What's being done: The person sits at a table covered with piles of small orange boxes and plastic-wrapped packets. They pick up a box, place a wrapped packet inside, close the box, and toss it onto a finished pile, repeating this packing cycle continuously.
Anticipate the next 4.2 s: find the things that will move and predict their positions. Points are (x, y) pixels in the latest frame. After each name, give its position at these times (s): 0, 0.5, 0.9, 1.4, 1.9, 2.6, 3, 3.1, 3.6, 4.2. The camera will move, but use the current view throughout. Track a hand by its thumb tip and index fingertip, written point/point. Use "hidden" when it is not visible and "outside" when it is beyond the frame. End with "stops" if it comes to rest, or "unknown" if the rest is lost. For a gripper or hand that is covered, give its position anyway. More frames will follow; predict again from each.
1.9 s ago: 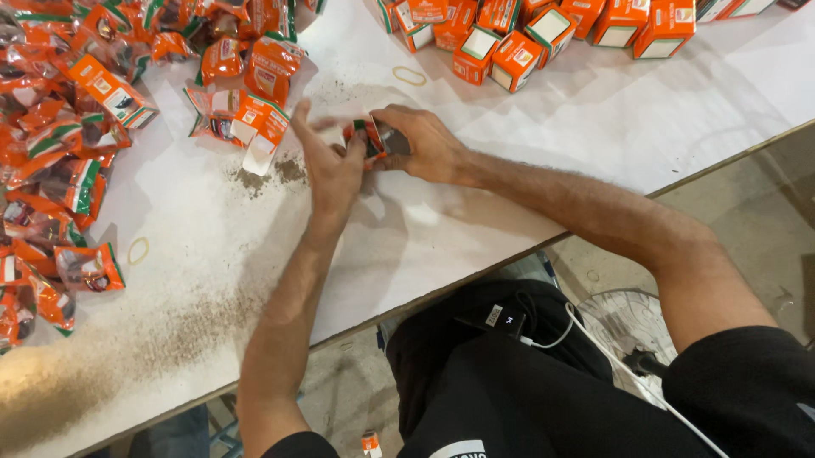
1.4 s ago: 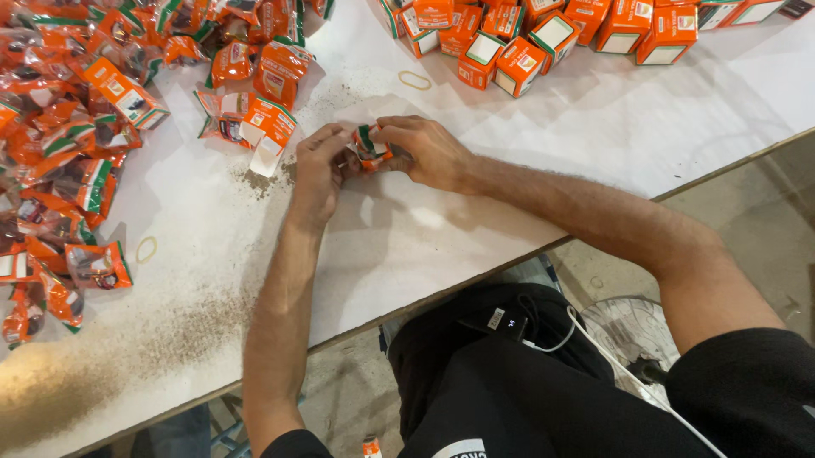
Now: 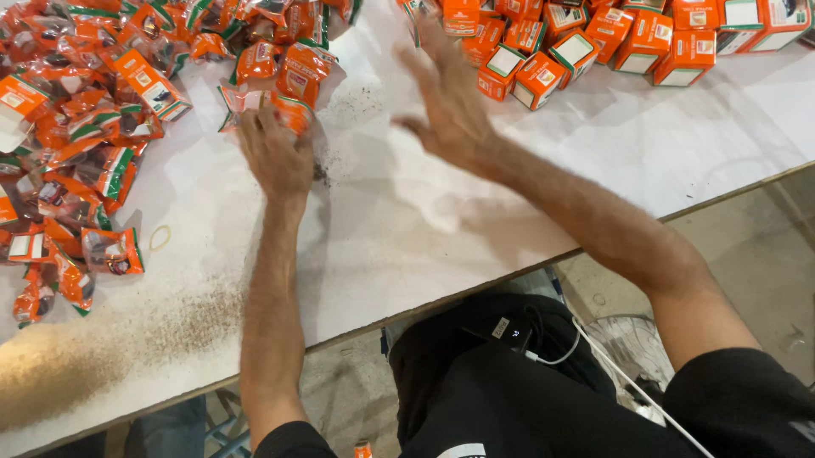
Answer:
small orange box: (288, 116) (388, 137) (399, 151) (400, 145) (382, 153) (387, 146) (381, 147) (380, 130) hidden hidden
orange plastic-wrapped packet: (239, 104) (266, 113) (330, 135) (398, 144) hidden hidden hidden hidden hidden hidden
small orange box: (150, 84) (150, 84) (150, 84) (150, 84) (150, 84) (150, 84) (150, 84) (150, 84) (233, 54) (391, 123)
orange plastic-wrapped packet: (304, 73) (304, 73) (304, 73) (304, 73) (304, 73) (304, 73) (304, 73) (304, 73) (304, 73) (332, 85)
left hand: (322, 131)/(295, 107) (263, 140)/(270, 90) (353, 157)/(332, 140) (389, 146)/(391, 128) (368, 143)/(371, 137) (380, 161)/(377, 145) (378, 174)/(377, 151) (349, 155)/(328, 121) (235, 79)/(230, 65) (335, 82)/(328, 72)
right hand: (398, 119)/(408, 45) (389, 161)/(383, 108) (394, 175)/(395, 132) (394, 172)/(393, 138) (404, 168)/(383, 138) (391, 167)/(391, 127) (402, 165)/(387, 149) (400, 134)/(392, 105) (381, 146)/(385, 89) (396, 151)/(393, 110)

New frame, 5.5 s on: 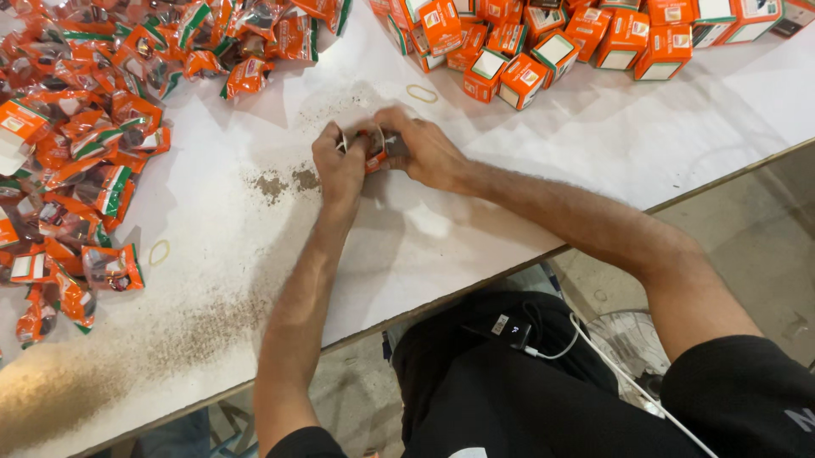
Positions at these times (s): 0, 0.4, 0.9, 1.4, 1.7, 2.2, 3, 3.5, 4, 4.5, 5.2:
small orange box: hidden hidden (318, 32) (318, 32) (333, 38) (383, 96) (387, 142) (385, 145) (367, 146) (371, 150) (381, 145)
orange plastic-wrapped packet: (294, 38) (294, 38) (294, 38) (294, 38) hidden hidden (372, 145) (371, 141) hidden hidden hidden
left hand: (360, 135)/(363, 129) (354, 139)/(357, 134) (371, 162)/(369, 146) (354, 158)/(352, 138) (342, 64)/(308, 12) (328, 91)/(325, 41) (373, 157)/(361, 131) (377, 136)/(366, 126) (369, 135)/(362, 126) (363, 136)/(365, 128) (374, 160)/(369, 154)
right hand: (385, 167)/(370, 124) (398, 164)/(366, 138) (381, 167)/(380, 133) (386, 157)/(376, 145) (389, 97)/(392, 50) (380, 134)/(400, 65) (386, 175)/(374, 140) (386, 172)/(378, 135) (396, 163)/(372, 122) (393, 165)/(374, 131) (385, 165)/(388, 130)

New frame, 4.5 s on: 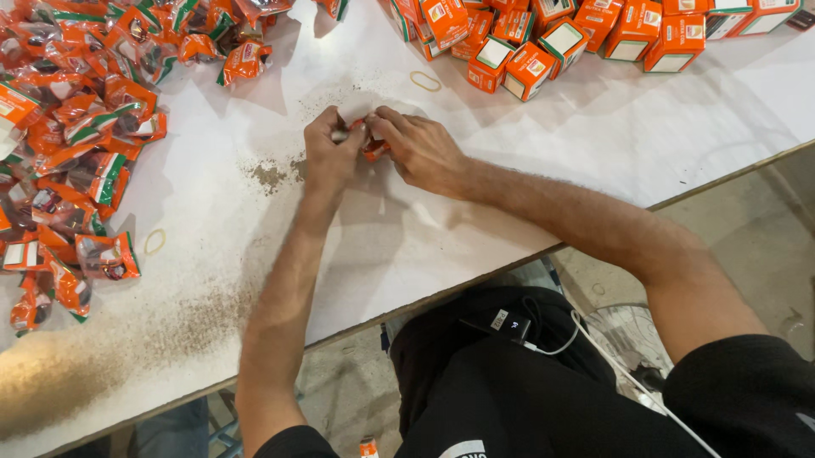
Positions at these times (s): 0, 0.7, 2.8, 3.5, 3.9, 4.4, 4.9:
left hand: (363, 125)/(366, 117) (374, 150)/(370, 144) unknown
right hand: (393, 155)/(375, 120) (386, 155)/(389, 119) (406, 163)/(391, 126) (421, 162)/(425, 148) (425, 157)/(433, 150) (423, 150)/(420, 123) (411, 154)/(395, 115)

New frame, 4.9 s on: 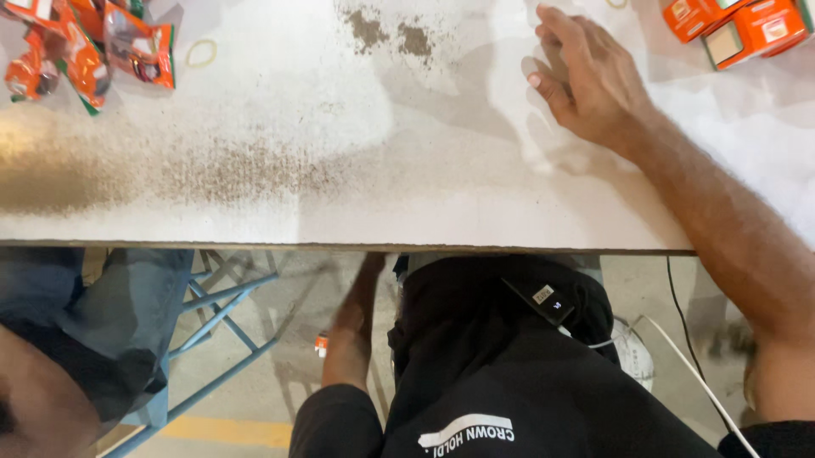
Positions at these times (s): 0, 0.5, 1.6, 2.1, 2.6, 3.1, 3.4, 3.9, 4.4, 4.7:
small orange box: hidden outside (521, 4) (518, 35) (524, 40) (509, 34) (506, 36) (514, 39) (526, 31) (524, 36)
orange plastic-wrapped packet: hidden hidden outside outside (528, 21) (510, 19) hidden hidden hidden hidden
left hand: (395, 206)/(402, 210) (369, 300)/(370, 296) outside outside (513, 34)/(515, 17) (518, 9)/(514, 13) (506, 7)/(508, 10) (504, 5)/outside (512, 37)/(517, 25) (499, 55)/(507, 47)
right hand: (535, 76)/(551, 16) (529, 79)/(535, 18) (509, 43)/outside (504, 72)/(525, 17) (498, 67)/(522, 24) (505, 67)/(531, 5) (515, 58)/outside (513, 62)/(526, 10) (507, 60)/(548, 14) (506, 61)/outside

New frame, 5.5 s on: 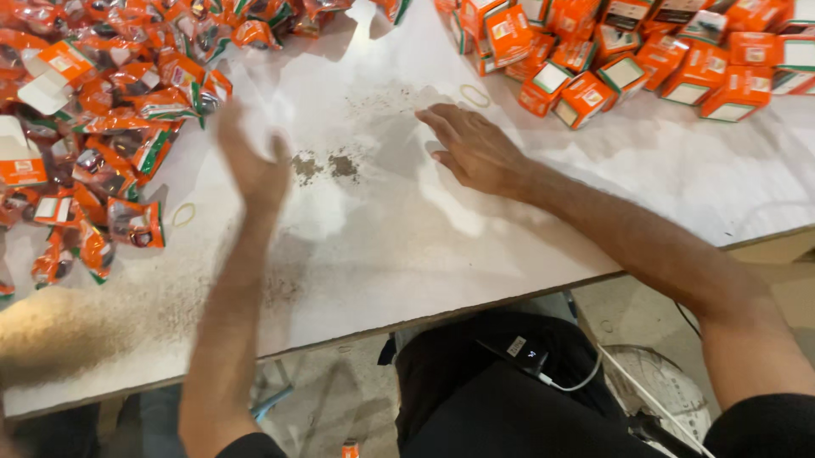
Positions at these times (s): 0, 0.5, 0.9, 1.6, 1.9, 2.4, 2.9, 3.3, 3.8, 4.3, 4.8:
small orange box: (59, 70) (67, 64) outside (182, 103) (380, 110) (434, 150) (446, 154) (446, 160) (437, 162) (436, 157) (427, 162)
orange plastic-wrapped packet: (135, 223) (135, 223) (135, 223) (135, 223) (135, 223) (306, 178) (417, 154) (439, 157) (430, 161) (428, 151) hidden
small orange box: hidden hidden hidden (145, 128) (191, 149) stops
left hand: (274, 133)/(239, 102) (83, 100)/(27, 44) (7, 114)/outside (218, 115)/(194, 105) (328, 101)/(332, 75) (321, 194)/(300, 164) (419, 167)/(393, 147) (428, 161)/(426, 149) (415, 144)/(399, 131) (419, 161)/(402, 135) (410, 147)/(403, 144)
right hand: (436, 157)/(421, 115) (452, 165)/(434, 131) (453, 169)/(438, 137) (444, 163)/(425, 130) (433, 137)/(425, 91) (415, 174)/(420, 113) (428, 188)/(443, 145) (429, 192)/(439, 144) (430, 188)/(428, 133) (427, 187)/(427, 132) (434, 182)/(420, 139)

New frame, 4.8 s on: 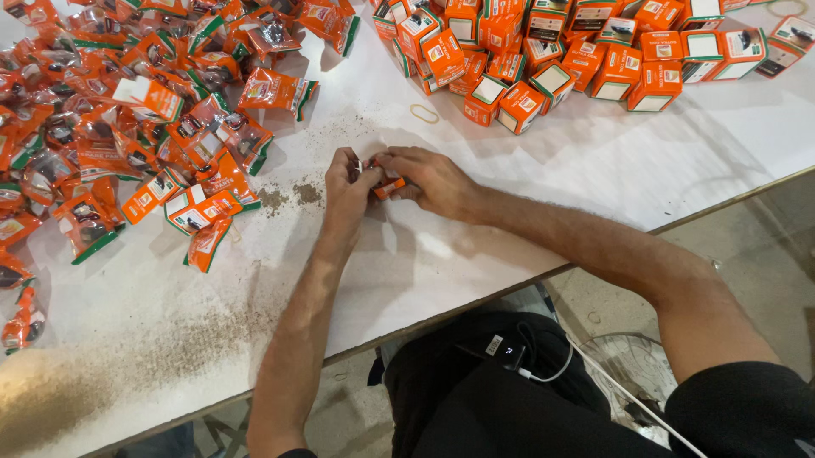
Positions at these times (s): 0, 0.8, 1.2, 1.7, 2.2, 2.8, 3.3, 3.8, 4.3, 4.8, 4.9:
small orange box: (387, 181) (394, 177) (397, 172) (420, 62) (398, 106) stops
small orange box: (200, 209) (200, 209) (200, 209) (203, 204) (369, 173) (398, 174) (406, 171) (400, 175) (389, 174) (376, 177) (379, 176)
orange plastic-wrapped packet: (246, 142) (246, 142) (246, 142) (246, 142) (246, 142) (320, 153) (398, 163) (385, 169) (384, 168) hidden hidden
left hand: (371, 168)/(363, 166) (391, 193)/(390, 164) (384, 190)/(387, 184) (197, 215)/(177, 173) (358, 210)/(354, 177) (332, 164)/(319, 152) (392, 184)/(381, 155) (378, 164)/(375, 157) (373, 157)/(375, 150) (365, 161)/(370, 156) (366, 157)/(371, 148)
right hand: (398, 198)/(378, 160) (390, 193)/(401, 154) (393, 197)/(401, 153) (396, 132)/(411, 70) (379, 184)/(364, 158) (397, 194)/(390, 150) (395, 199)/(389, 160) (395, 195)/(387, 147) (401, 184)/(379, 141) (395, 187)/(375, 158) (394, 188)/(380, 161)

